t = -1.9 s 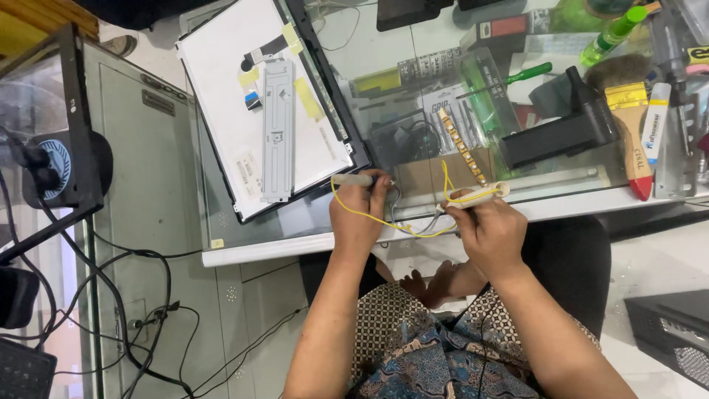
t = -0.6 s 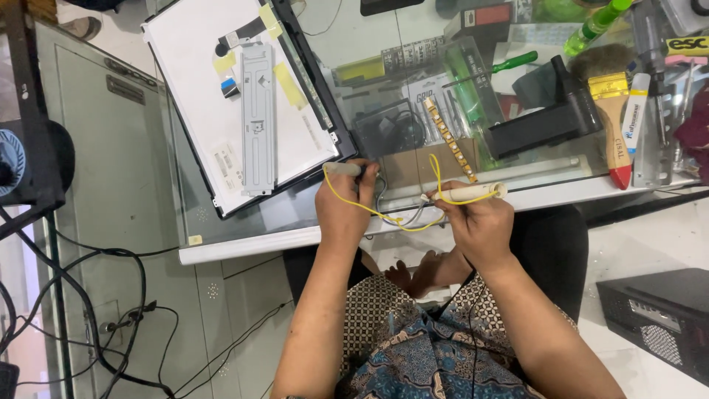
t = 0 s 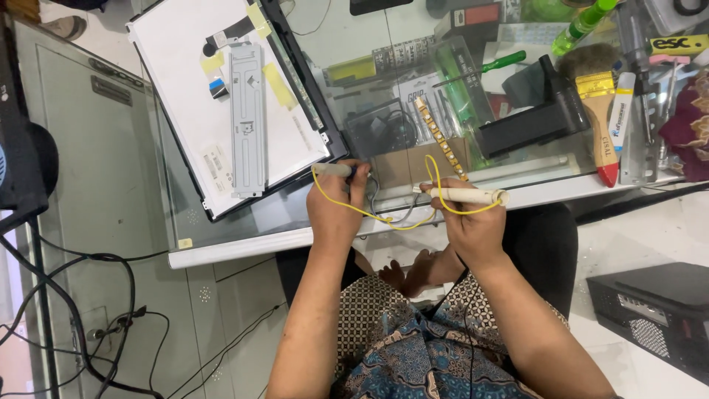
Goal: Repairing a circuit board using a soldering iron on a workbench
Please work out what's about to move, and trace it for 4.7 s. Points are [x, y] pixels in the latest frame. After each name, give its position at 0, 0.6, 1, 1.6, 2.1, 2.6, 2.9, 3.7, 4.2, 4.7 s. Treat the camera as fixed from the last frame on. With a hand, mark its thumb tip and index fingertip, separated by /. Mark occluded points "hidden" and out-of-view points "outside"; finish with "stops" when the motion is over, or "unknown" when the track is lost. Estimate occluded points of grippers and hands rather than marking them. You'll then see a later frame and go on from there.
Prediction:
white test probe with yellow wire: [465, 195] [471, 197] [466, 194] [477, 188] [466, 190] [456, 190] [456, 188] [485, 180] [536, 253] outside
blue-tipped test probe with indicator light: [336, 170] [337, 169] [335, 169] [335, 169] [336, 169] [337, 169] [336, 168] [356, 257] [520, 271] [584, 187]
short grey cable with white connectors: [390, 218] [391, 218] [390, 220] [389, 218] [390, 218] [388, 218] [387, 217] [381, 207] stops
left hand: [367, 168]/[362, 167] [367, 167]/[361, 166] [367, 168]/[360, 166] [367, 168]/[360, 167] [367, 168]/[361, 167] [365, 168]/[360, 167] [366, 169]/[361, 167] [359, 243]/[363, 201] [441, 330]/[453, 292] [426, 320]/[438, 280]
right hand: [431, 193]/[432, 188] [431, 195]/[434, 190] [432, 195]/[434, 188] [438, 190]/[443, 186] [432, 191]/[437, 187] [423, 188]/[427, 184] [428, 192]/[434, 187] [475, 200]/[461, 211] [524, 286]/[508, 269] [696, 38]/[702, 49]

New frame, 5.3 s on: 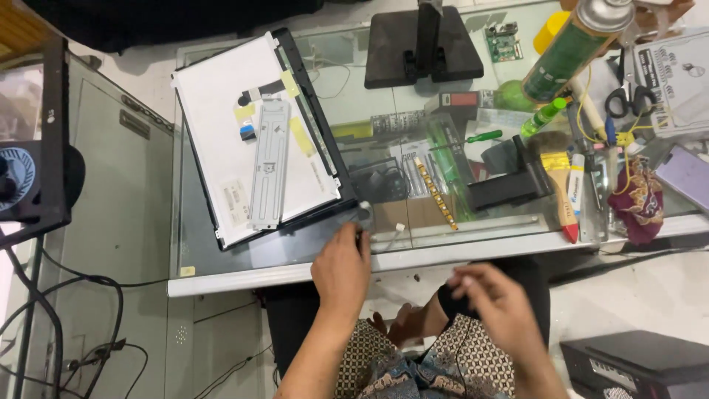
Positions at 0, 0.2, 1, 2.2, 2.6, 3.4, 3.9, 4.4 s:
narrow green and yellow circuit board: [435, 193] [435, 193] [435, 193] [435, 193] [438, 186] [442, 234] [434, 216] [430, 221]
short grey cable with white connectors: [382, 244] [398, 252] [444, 232] [486, 72] stops
left hand: [365, 235]/[357, 234] [394, 266]/[392, 276] [392, 274]/[396, 266] [380, 244]/[382, 243] [387, 246]/[389, 244] [382, 250]/[379, 254] [373, 240]/[372, 241] [385, 241]/[375, 231]
right hand: [466, 283]/[454, 274] [425, 301]/[414, 278] [453, 244]/[444, 233] [491, 81]/[502, 33] [436, 194]/[440, 185] [445, 255]/[434, 228] [433, 234]/[429, 212] [431, 231]/[424, 206]

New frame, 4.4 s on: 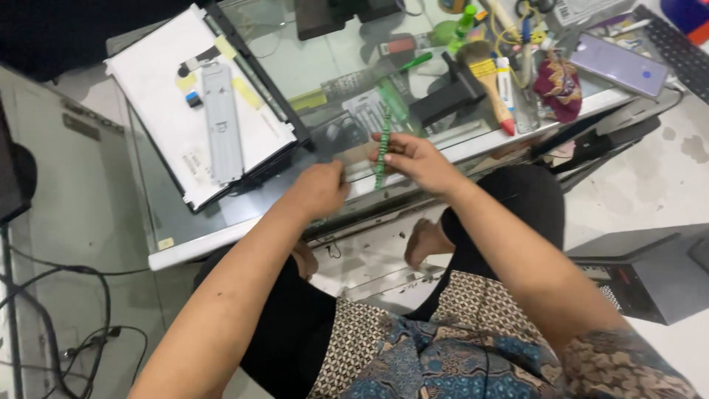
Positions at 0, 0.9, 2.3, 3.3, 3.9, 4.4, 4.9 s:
narrow green and yellow circuit board: [382, 153] [382, 108] [379, 112] [367, 108] stops
left hand: [348, 185]/[338, 179] [359, 131]/[355, 102] [348, 118]/[341, 112] [335, 119]/[332, 112] [332, 118]/[334, 120] [333, 120]/[334, 121] [333, 121]/[332, 128]
right hand: [384, 160]/[373, 139] [382, 127]/[376, 107] [427, 124]/[418, 114] [418, 120]/[411, 106] [416, 117]/[409, 104] stops

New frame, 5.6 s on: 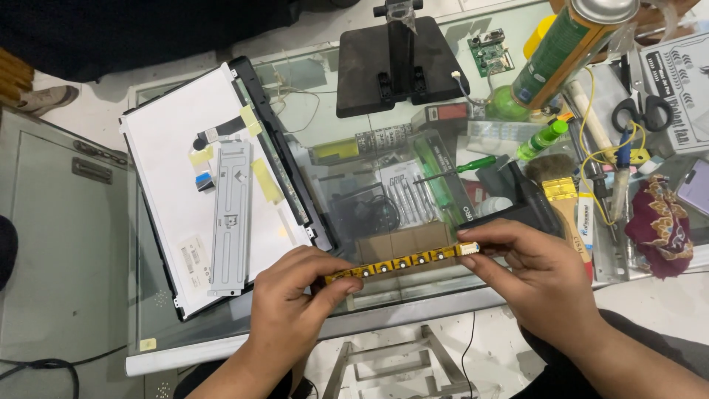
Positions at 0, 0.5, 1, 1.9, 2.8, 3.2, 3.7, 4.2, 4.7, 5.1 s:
narrow green and yellow circuit board: [401, 263] [397, 262] [396, 265] [392, 266] [391, 266] [390, 267] [397, 264] [397, 266] [385, 273] [384, 272]
left hand: [357, 279]/[354, 273] [351, 273]/[352, 262] [351, 279]/[347, 280] [344, 273]/[341, 275] [341, 273]/[340, 278] [343, 275]/[340, 278] [352, 282]/[345, 282] [352, 284]/[354, 278] [333, 292]/[335, 280] [350, 291]/[343, 267]
right hand: [470, 261]/[465, 238] [464, 262]/[456, 242] [464, 261]/[459, 252] [457, 269]/[453, 256] [457, 271]/[453, 252] [458, 266]/[453, 257] [462, 259]/[457, 223] [441, 264]/[445, 255] [424, 275]/[432, 276] [461, 269]/[454, 251]

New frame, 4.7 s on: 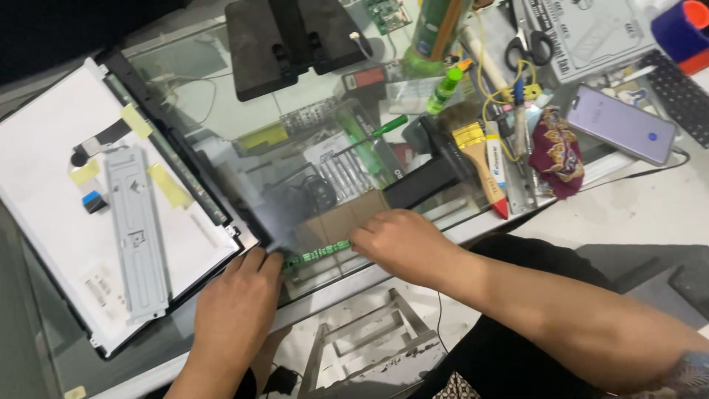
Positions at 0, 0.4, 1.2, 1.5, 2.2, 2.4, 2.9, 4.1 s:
white test probe with yellow wire: [485, 60] [485, 60] [485, 60] [480, 67] [329, 212] [292, 264] [124, 294] [272, 298]
blue-tipped test probe with indicator light: [520, 113] [520, 113] [540, 63] [497, 58] [386, 207] [347, 259] [470, 193] [422, 242]
left hand: [271, 284]/[271, 272] [288, 279]/[276, 257] [298, 283]/[286, 259] [294, 285]/[282, 256] [331, 282]/[322, 222] [305, 272]/[316, 265] [134, 318]/[118, 274] [294, 275]/[301, 249]
right hand: [358, 245]/[367, 244] [383, 233]/[376, 216] [536, 84]/[552, 76] [502, 73]/[510, 71] [371, 231]/[366, 236] [334, 283]/[341, 285] [455, 143]/[430, 127] [398, 243]/[369, 228]

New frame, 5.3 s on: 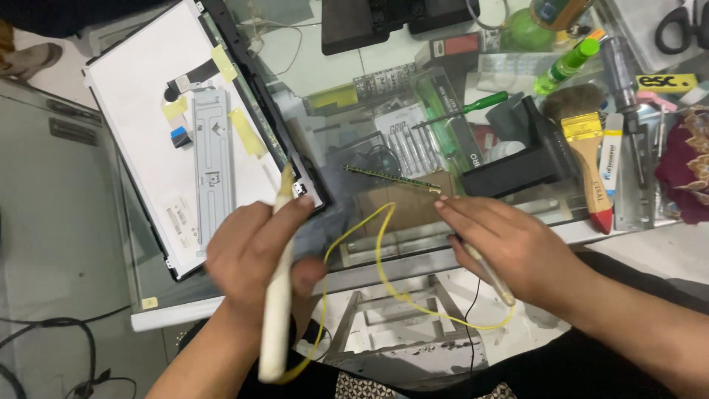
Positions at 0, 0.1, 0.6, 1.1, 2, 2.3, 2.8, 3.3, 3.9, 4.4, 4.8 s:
white test probe with yellow wire: [279, 283] [240, 308] [368, 223] [370, 217] [365, 263] [366, 264] [364, 263] [365, 263] [364, 262] [360, 265] [335, 226]
blue-tipped test probe with indicator light: [485, 266] [499, 263] [500, 308] [483, 366] [507, 270] [494, 282] [465, 268] [468, 273] [470, 279] [472, 282] [465, 282]
narrow green and yellow circuit board: [392, 180] [395, 181] [407, 185] [405, 191] [400, 226] [399, 225] [394, 224] [394, 223] [395, 224] stops
left hand: [326, 274]/[313, 203] [288, 272]/[276, 249] [392, 205]/[389, 193] [360, 196]/[381, 194] [369, 245]/[378, 240] [368, 249]/[378, 242] [361, 248]/[376, 241] [363, 244]/[375, 243] [363, 246]/[374, 244] [370, 248]/[381, 230] [379, 215]/[384, 203]
right hand: [451, 238]/[438, 211] [460, 231]/[450, 202] [451, 294]/[417, 264] outside [474, 279]/[448, 256] [456, 258]/[438, 231] [448, 254]/[426, 236] [443, 248]/[426, 231] [446, 249]/[426, 230] [450, 251]/[425, 229] [442, 248]/[420, 229]

